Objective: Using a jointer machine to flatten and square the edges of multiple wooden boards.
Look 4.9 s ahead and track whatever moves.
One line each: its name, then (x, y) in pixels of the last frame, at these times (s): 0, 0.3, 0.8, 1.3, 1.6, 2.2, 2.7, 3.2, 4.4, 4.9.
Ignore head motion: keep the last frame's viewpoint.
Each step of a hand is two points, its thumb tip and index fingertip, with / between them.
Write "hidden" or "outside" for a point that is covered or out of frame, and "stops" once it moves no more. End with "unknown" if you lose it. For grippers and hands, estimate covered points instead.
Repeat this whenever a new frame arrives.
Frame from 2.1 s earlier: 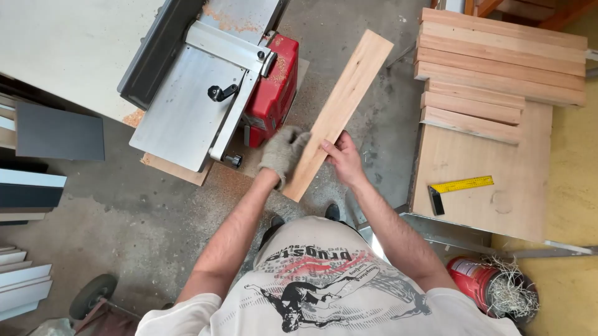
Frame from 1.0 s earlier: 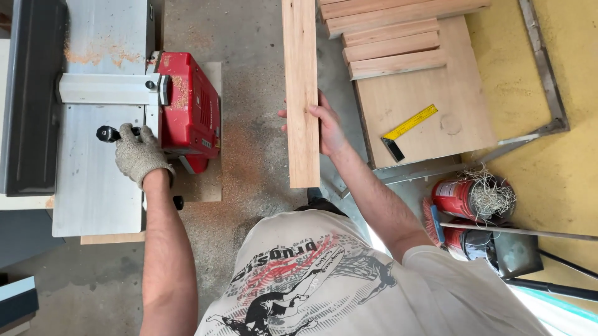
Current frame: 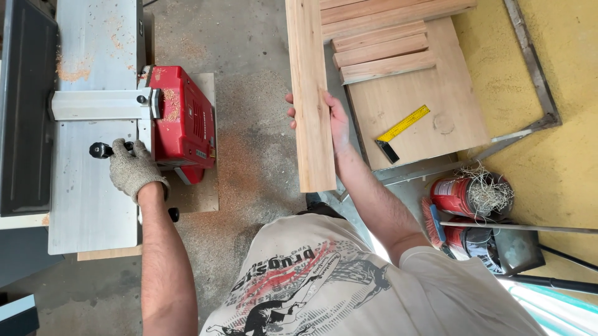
short wooden board: (310, 89) (315, 109) (308, 112) (313, 108) (351, 94) (358, 86) (356, 84) (360, 108) (387, 97) (393, 99)
black crank handle: (106, 149) (105, 150) (106, 149) (105, 150) (105, 150) (104, 151) (107, 151) (108, 151) (115, 157) (130, 151)
left hand: (136, 145)/(124, 143) (134, 144)/(124, 143) (134, 143)/(125, 141) (135, 144)/(125, 141) (132, 143)/(124, 144) (131, 142)/(124, 145) (133, 143)/(128, 145) (136, 143)/(125, 145) (123, 148)/(116, 165) (136, 146)/(123, 145)
right hand: (324, 94)/(299, 88) (317, 96)/(294, 96) (315, 90)/(297, 93) (318, 91)/(300, 94) (346, 112)/(331, 101) (345, 96)/(366, 77) (339, 89)/(362, 80) (359, 110)/(361, 110) (358, 88)/(358, 90) (349, 77)/(350, 79)

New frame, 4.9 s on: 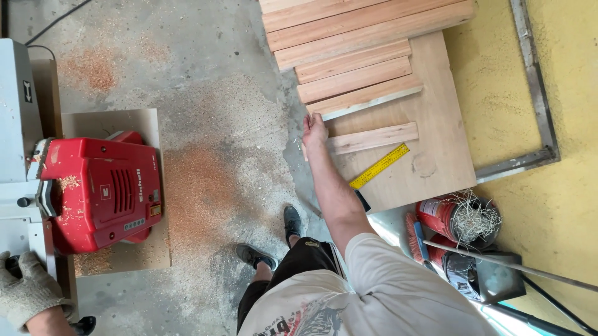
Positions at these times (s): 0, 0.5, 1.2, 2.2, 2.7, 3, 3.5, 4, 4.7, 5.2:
short wooden board: (364, 98) (379, 102) (194, 232) outside outside outside outside outside outside outside
black crank handle: (11, 265) (14, 262) outside (20, 257) (13, 253) (11, 256) (14, 255) (11, 257) (16, 251) (16, 251)
left hand: (25, 251)/(8, 252) (28, 250)/(12, 252) (33, 262)/(14, 259) outside outside outside outside outside outside outside
right hand: (313, 113)/(315, 114) (354, 110)/(351, 110) (210, 324)/(169, 252) (34, 265)/(22, 249) (17, 265)/(27, 249) (16, 268)/(21, 251) (18, 266)/(28, 251) (15, 269)/(26, 253) (20, 262)/(30, 247) (22, 262)/(29, 247)

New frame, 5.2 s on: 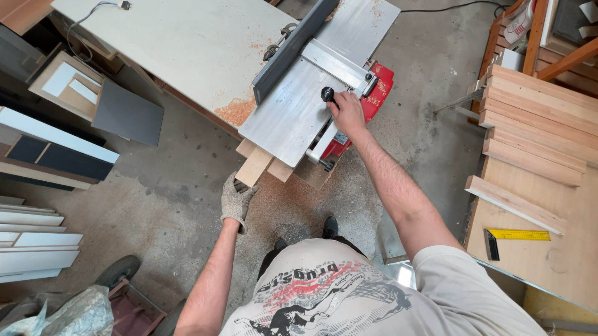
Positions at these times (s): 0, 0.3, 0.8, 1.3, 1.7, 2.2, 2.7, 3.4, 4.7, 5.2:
short wooden board: (263, 154) (263, 154) (263, 153) (262, 154) (263, 159) (264, 159) (265, 157) hidden hidden outside
black crank handle: (329, 95) (329, 95) (336, 107) (354, 90) (330, 92) (329, 96) (328, 97) (330, 97) (330, 100) (330, 102)
left hand: (258, 188)/(235, 172) (259, 187)/(235, 171) (257, 188)/(233, 172) (259, 187)/(236, 172) (267, 180)/(246, 165) (275, 169)/(253, 156) (278, 159)/(256, 147) (289, 142)/(287, 137) (346, 88)/(320, 92) (344, 89)/(318, 92)
right hand: (327, 103)/(332, 99) (326, 103)/(332, 99) (323, 110)/(333, 106) (361, 97)/(370, 82) (326, 103)/(330, 79) (323, 105)/(324, 83) (323, 106)/(324, 86) (325, 108)/(326, 87) (371, 13)/(364, 14) (371, 18)/(358, 0)

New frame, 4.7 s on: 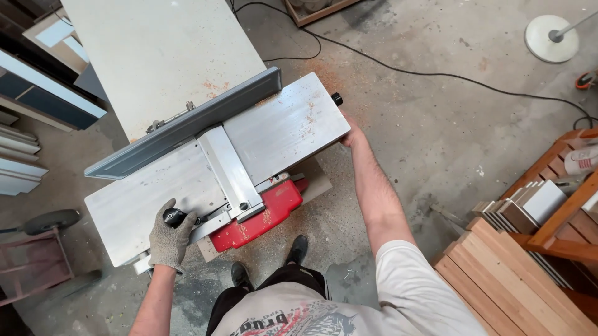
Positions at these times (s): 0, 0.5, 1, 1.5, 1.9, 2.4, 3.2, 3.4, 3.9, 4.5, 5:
short wooden board: hidden (332, 92) (346, 99) (350, 100) (426, 106) (310, 161) outside (17, 292) (94, 241) (111, 227) (119, 223)
black crank handle: (176, 217) (177, 218) (178, 219) (175, 220) (173, 218) (174, 221) (188, 206) (196, 210) stops
left hand: (197, 213)/(173, 200) (197, 212)/(173, 200) (199, 212)/(174, 201) (197, 212)/(172, 201) (196, 213)/(171, 200) (137, 221)/(129, 205) outside outside (29, 262)/(44, 258) (89, 227)/(100, 226) (97, 215)/(105, 217)
right hand: (330, 109)/(328, 103) (323, 117)/(318, 89) (344, 117)/(339, 89) (364, 94)/(362, 97) (503, 115)/(491, 120) (392, 167)/(387, 148) (187, 207)/(195, 198) (196, 206)/(202, 203) (197, 206)/(205, 202) (193, 206)/(201, 202) (192, 206)/(201, 201)

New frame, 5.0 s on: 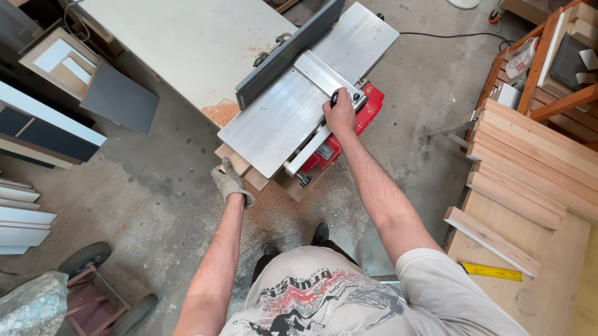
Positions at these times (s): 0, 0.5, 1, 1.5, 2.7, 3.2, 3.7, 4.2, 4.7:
short wooden board: (240, 164) (241, 164) (240, 165) hidden hidden hidden hidden (362, 19) (374, 18)
black crank handle: (335, 98) (329, 98) (308, 110) (308, 110) (306, 123) (311, 108) (316, 105) (312, 108) (313, 109)
left hand: (227, 156)/(221, 168) (225, 157)/(221, 160) (236, 157)/(214, 155) (258, 168)/(244, 154) (323, 121)/(297, 110) (321, 107)/(301, 102) (325, 103)/(303, 100) (320, 104)/(297, 102) (321, 105)/(298, 103)
right hand: (327, 103)/(335, 96) (321, 105)/(328, 94) (300, 115)/(301, 104) (301, 116)/(303, 105) (303, 105)/(301, 104) (357, 73)/(354, 66) (389, 48)/(393, 38) (373, 36)/(373, 26) (373, 29)/(373, 27)

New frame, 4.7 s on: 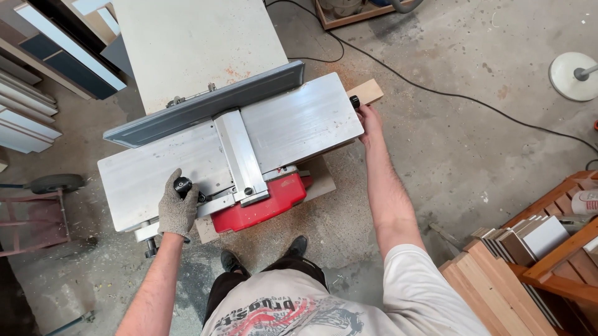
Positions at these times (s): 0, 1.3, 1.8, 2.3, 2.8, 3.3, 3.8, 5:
short wooden board: (363, 94) (50, 203) (23, 235) (86, 208) (108, 197) (128, 189) (117, 194) hidden
black crank handle: (184, 187) (170, 199) (214, 192) (211, 199) (204, 200) (204, 198) (206, 197) (201, 199)
left hand: (197, 185)/(179, 170) outside outside (19, 220)/(38, 221) (73, 195)/(90, 198) (112, 178)/(125, 183) (104, 187)/(115, 189) (165, 214)/(173, 202)
right hand: (356, 106)/(359, 104) (164, 208)/(157, 185) (213, 189)/(214, 188) (205, 191)/(213, 193) (200, 194)/(207, 195) (201, 193)/(207, 194) (203, 191)/(210, 192) (197, 193)/(206, 193)

